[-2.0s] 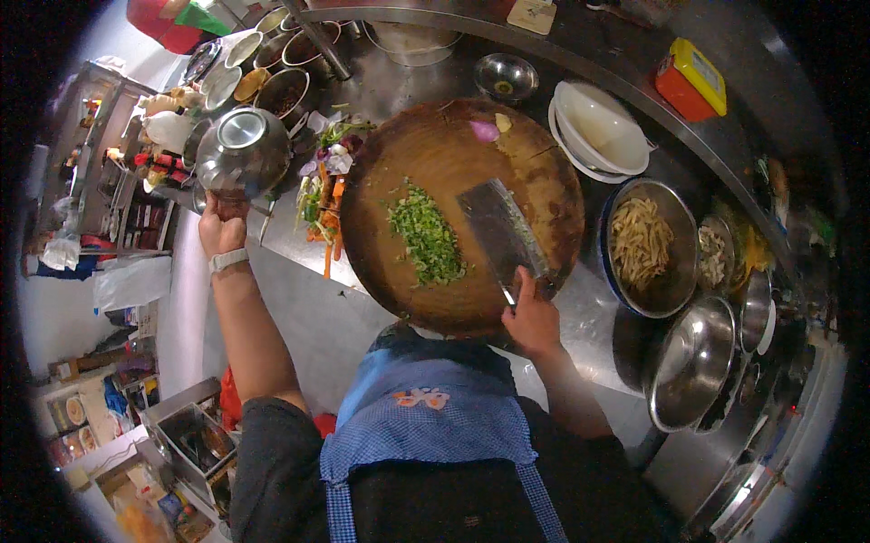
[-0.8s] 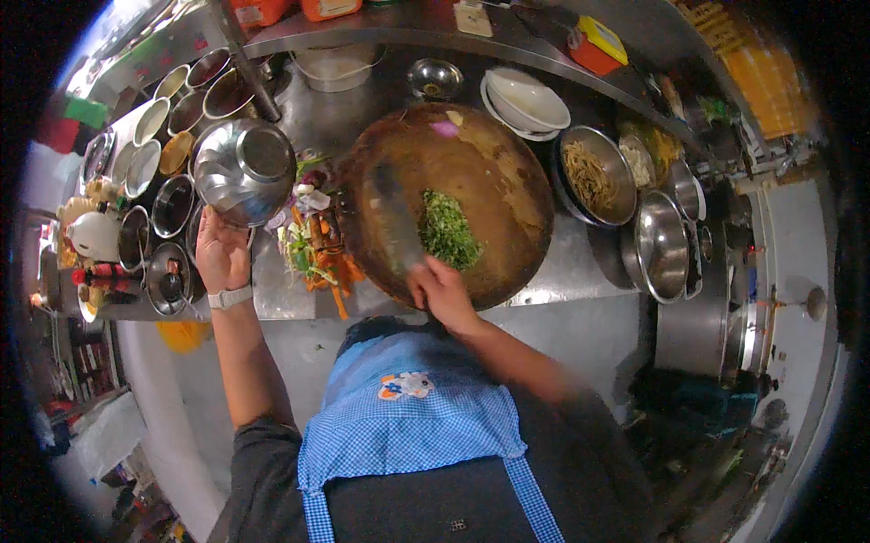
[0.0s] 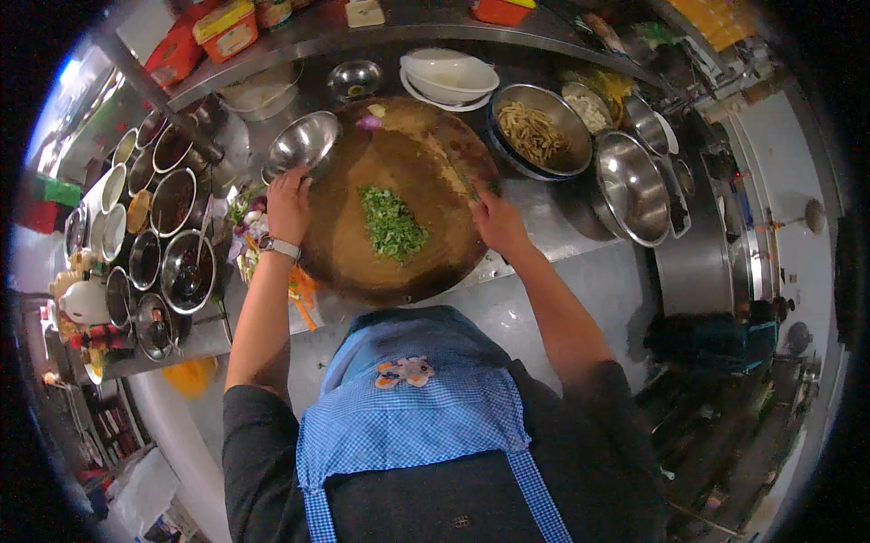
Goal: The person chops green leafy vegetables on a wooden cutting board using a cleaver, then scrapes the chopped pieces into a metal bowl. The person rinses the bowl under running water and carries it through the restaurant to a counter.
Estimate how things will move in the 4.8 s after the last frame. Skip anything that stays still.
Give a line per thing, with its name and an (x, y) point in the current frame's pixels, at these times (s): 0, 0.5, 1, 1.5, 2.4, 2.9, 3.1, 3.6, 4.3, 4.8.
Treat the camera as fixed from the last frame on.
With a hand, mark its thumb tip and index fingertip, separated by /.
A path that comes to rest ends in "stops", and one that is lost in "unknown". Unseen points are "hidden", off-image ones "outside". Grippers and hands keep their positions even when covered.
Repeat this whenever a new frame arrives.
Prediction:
cleaver with black handle: (455, 168) (460, 216) (428, 216) (404, 195) (385, 204) (390, 181) (392, 188) (386, 236) (438, 234) (416, 170)
left hand: (305, 183)/(305, 171) (314, 205)/(314, 188) (392, 290)/(394, 275) (351, 283)/(351, 271) (341, 319)/(336, 310) (336, 318)/(330, 310) (339, 325)/(330, 315) (324, 313)/(316, 303) (432, 249)/(416, 216) (360, 242)/(348, 220)
right hand: (470, 206)/(474, 199) (481, 252)/(481, 231) (459, 267)/(457, 254) (445, 239)/(443, 226) (443, 230)/(439, 214) (445, 215)/(437, 196) (451, 212)/(440, 198) (451, 262)/(456, 245) (492, 274)/(499, 261) (464, 202)/(460, 181)

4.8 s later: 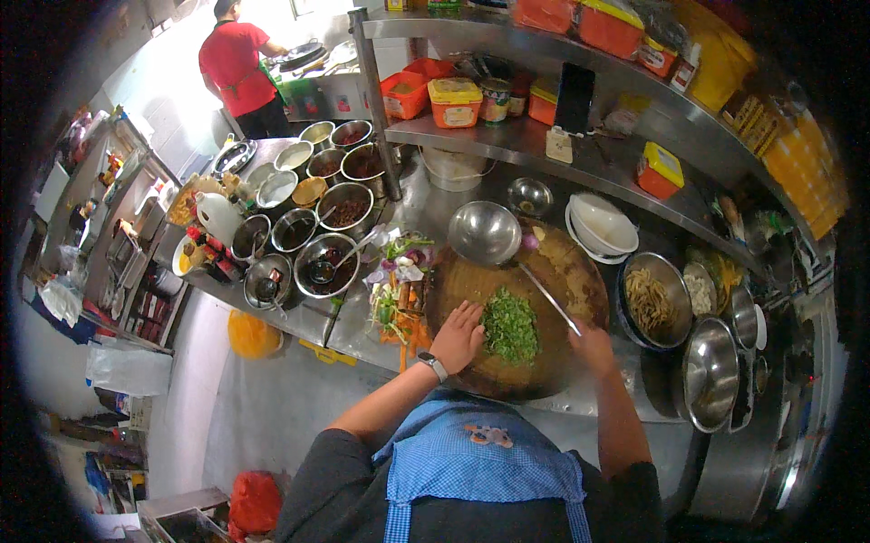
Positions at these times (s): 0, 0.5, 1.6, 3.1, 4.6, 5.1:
cleaver with black handle: (546, 295) (558, 335) (506, 349) (587, 358) (514, 274) (527, 256)
chopped green vegetables: (510, 326) (510, 326) (499, 314) (503, 229) hidden (505, 236)
left hand: (480, 329)/(479, 308) (481, 316)/(479, 294) (496, 324)/(487, 300) (498, 244)/(496, 241) (505, 227)/(498, 206) (506, 254)/(516, 240)
right hand: (571, 337)/(575, 319) (573, 384)/(576, 375) (497, 388)/(497, 395) (578, 391)/(576, 397) (515, 317)/(520, 328) (525, 290)/(528, 298)

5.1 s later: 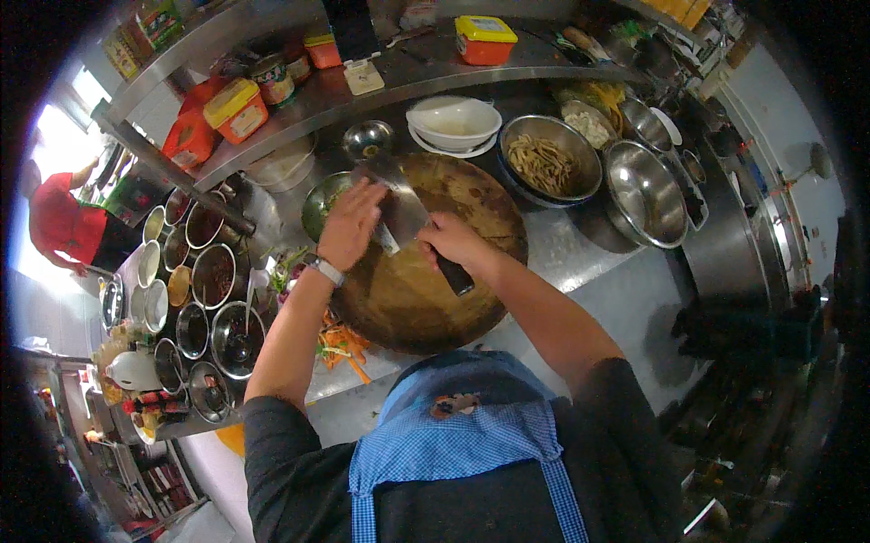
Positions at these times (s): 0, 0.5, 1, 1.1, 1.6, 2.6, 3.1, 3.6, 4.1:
small steel bowl: (333, 206) (333, 206) (333, 206) (333, 206) (333, 206) (350, 206) (373, 183) (348, 211) (348, 211)
cleaver with black handle: (397, 204) (382, 195) (399, 207) (403, 202) (371, 213) (473, 235) stops
chopped green vegetables: (328, 204) (328, 204) (328, 204) (328, 204) (328, 204) (355, 209) (352, 212) stops
left hand: (376, 214)/(377, 194) (327, 215)/(325, 180) (345, 201)/(336, 173) (323, 198)/(314, 175) (425, 239)/(430, 200) (323, 185)/(322, 177) (315, 179)/(318, 164) (282, 152)/(296, 144) (307, 148)/(291, 126)
right hand: (417, 236)/(425, 241) (412, 224)/(421, 232) (437, 247)/(442, 248) (444, 250)/(444, 241) (451, 248)/(449, 237) (401, 260)/(396, 244) (300, 125)/(303, 128) (299, 118)/(306, 119) (340, 124)/(326, 132)

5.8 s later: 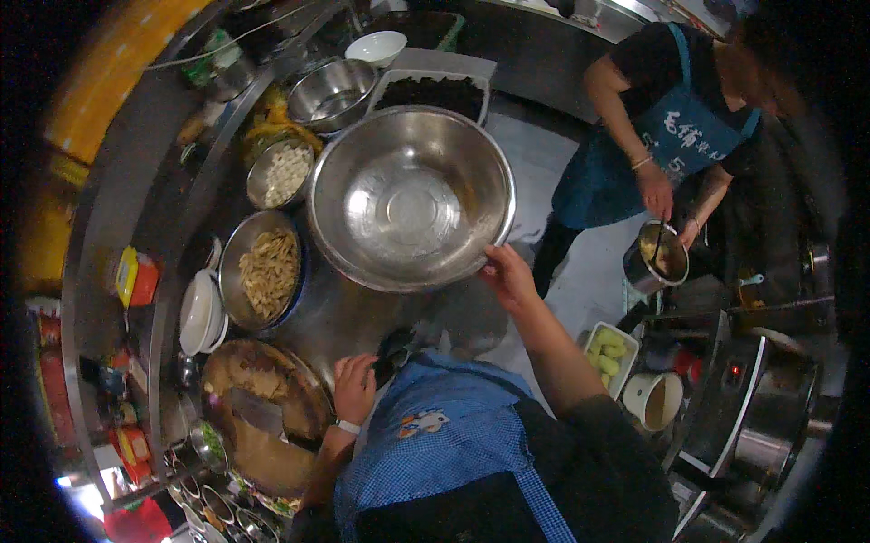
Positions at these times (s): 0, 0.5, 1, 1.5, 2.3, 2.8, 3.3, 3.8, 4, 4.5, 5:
large steel basin: (411, 200) (490, 84) (595, 97) (631, 90) (658, 22) (632, 18) (634, 49) (638, 63) (634, 72) (642, 61) (642, 61)
left hand: (370, 372)/(371, 360) (420, 242)/(427, 234) (501, 134)/(504, 133) (558, 80)/(554, 85) (666, 6)/(664, 7) (648, 6)/(647, 8) (618, 42)/(617, 45) (620, 57)/(618, 59) (614, 64)/(610, 67) (649, 53)/(649, 57) (665, 48)/(669, 52)
right hand: (491, 248)/(487, 246) (557, 145)/(545, 146) (619, 144)/(612, 146) (649, 123)/(642, 126) (654, 63)/(654, 64) (630, 56)/(628, 57) (672, 48)/(676, 54) (691, 25)/(693, 28) (693, 31)/(695, 29) (650, 54)/(646, 53) (662, 52)/(658, 53)

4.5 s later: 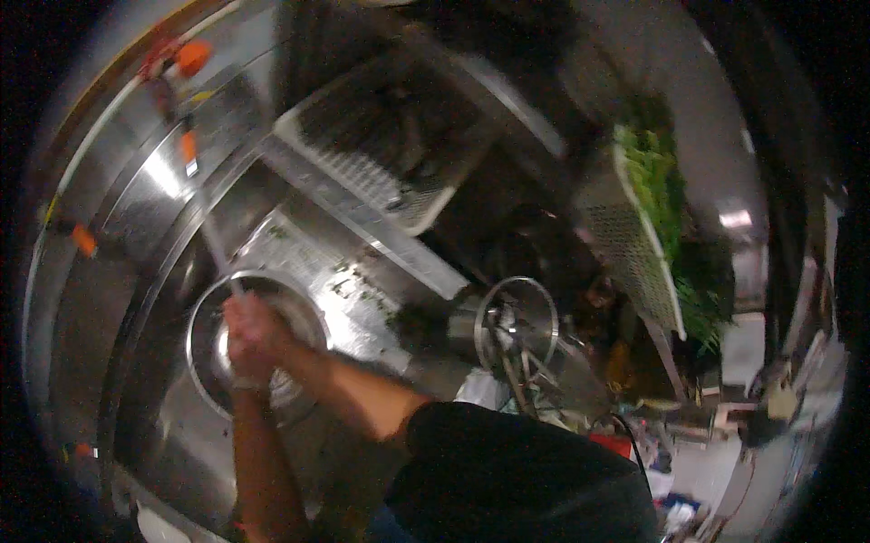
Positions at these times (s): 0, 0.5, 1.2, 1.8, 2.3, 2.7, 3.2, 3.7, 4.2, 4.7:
large steel basin: (257, 348) (257, 348) (265, 348) (280, 321) (269, 371) (306, 331) (284, 330) (215, 401) (183, 439) (155, 527)
orange faucet handle: (193, 57) (193, 57) (193, 57) (193, 57) (193, 57) (193, 57) (193, 57) (193, 57) (225, 41) hidden
left hand: (243, 317)/(250, 309) (251, 280)/(271, 281) (260, 387)/(243, 381) (251, 388)/(239, 384) (281, 444)/(264, 440) (309, 417)/(290, 409) (277, 408)/(271, 412) (245, 453)/(237, 458) outside unknown
right hand: (243, 307)/(235, 308) (252, 277)/(249, 286) (315, 306)/(330, 276) (338, 280)/(344, 277) (317, 320)/(329, 319) (360, 296)/(374, 297) (336, 285)/(352, 293) (245, 124)/(269, 79) (232, 49)/(250, 32) (296, 382)/(275, 379)

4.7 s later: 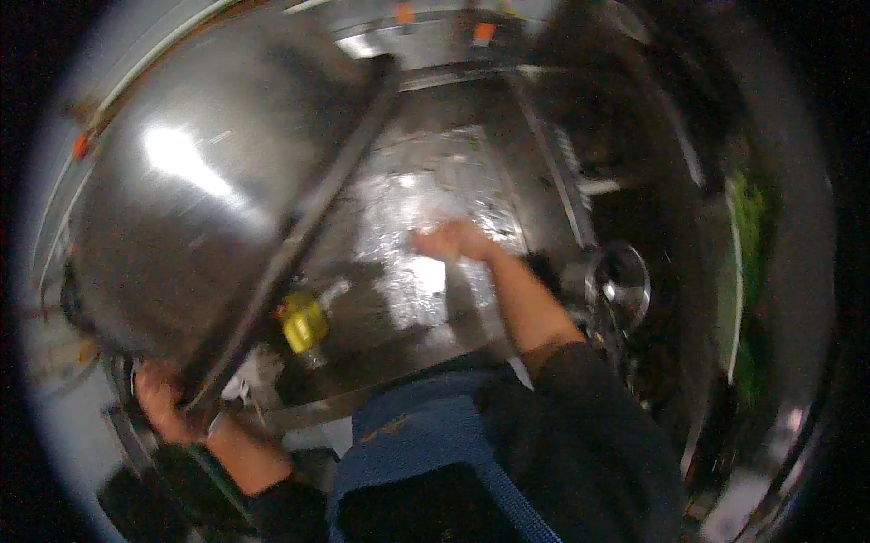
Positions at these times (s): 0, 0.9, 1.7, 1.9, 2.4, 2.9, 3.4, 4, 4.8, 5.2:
large steel basin: (228, 204) (243, 145) (605, 524) outside outside outside outside outside outside outside
left hand: (183, 380)/(171, 380) (335, 363)/(333, 350) (619, 523)/(623, 513) (612, 541)/(616, 536) outside outside (577, 518)/(578, 514) outside outside outside
right hand: (444, 210)/(423, 204) (439, 438)/(445, 423) (447, 539)/(448, 536) (469, 541)/(471, 538) outside outside outside outside outside outside

